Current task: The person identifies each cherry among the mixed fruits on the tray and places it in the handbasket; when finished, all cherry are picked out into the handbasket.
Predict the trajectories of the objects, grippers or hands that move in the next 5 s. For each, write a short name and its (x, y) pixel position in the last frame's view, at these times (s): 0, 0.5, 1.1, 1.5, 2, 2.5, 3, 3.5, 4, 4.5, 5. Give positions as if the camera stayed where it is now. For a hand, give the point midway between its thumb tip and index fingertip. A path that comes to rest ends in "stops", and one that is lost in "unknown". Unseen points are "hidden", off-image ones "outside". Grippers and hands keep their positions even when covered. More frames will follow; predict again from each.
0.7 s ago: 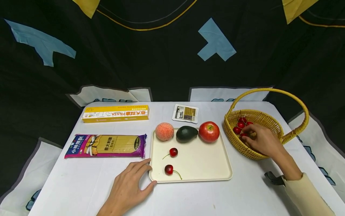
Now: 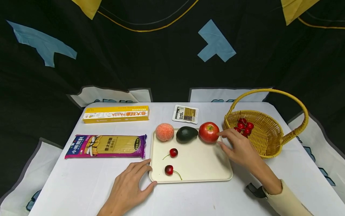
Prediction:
red cherry with green stem: (174, 152) (174, 152) (174, 152) (173, 155) (173, 158) (182, 156) (200, 146) (220, 138) (235, 134) (248, 133) (250, 135)
right hand: (214, 140) (191, 151) (174, 157) (169, 158) (169, 160) (176, 157) (195, 148) (215, 139) (230, 136) (242, 133) (244, 134)

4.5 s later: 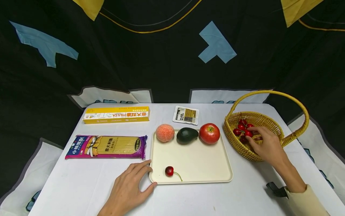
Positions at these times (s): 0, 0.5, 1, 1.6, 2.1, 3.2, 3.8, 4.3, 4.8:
red cherry with green stem: (169, 172) (169, 172) (169, 172) (169, 172) (169, 172) (170, 171) (177, 170) (197, 159) (221, 145)
right hand: (242, 134) (244, 136) (243, 138) (235, 133) (212, 141) (166, 170) (171, 171) (190, 161) (214, 148)

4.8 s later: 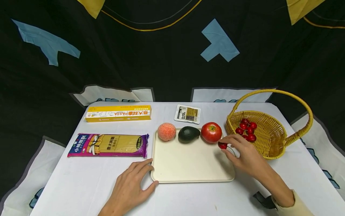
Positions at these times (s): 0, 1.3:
red cherry with green stem: (223, 145) (254, 142)
right hand: (216, 147) (247, 141)

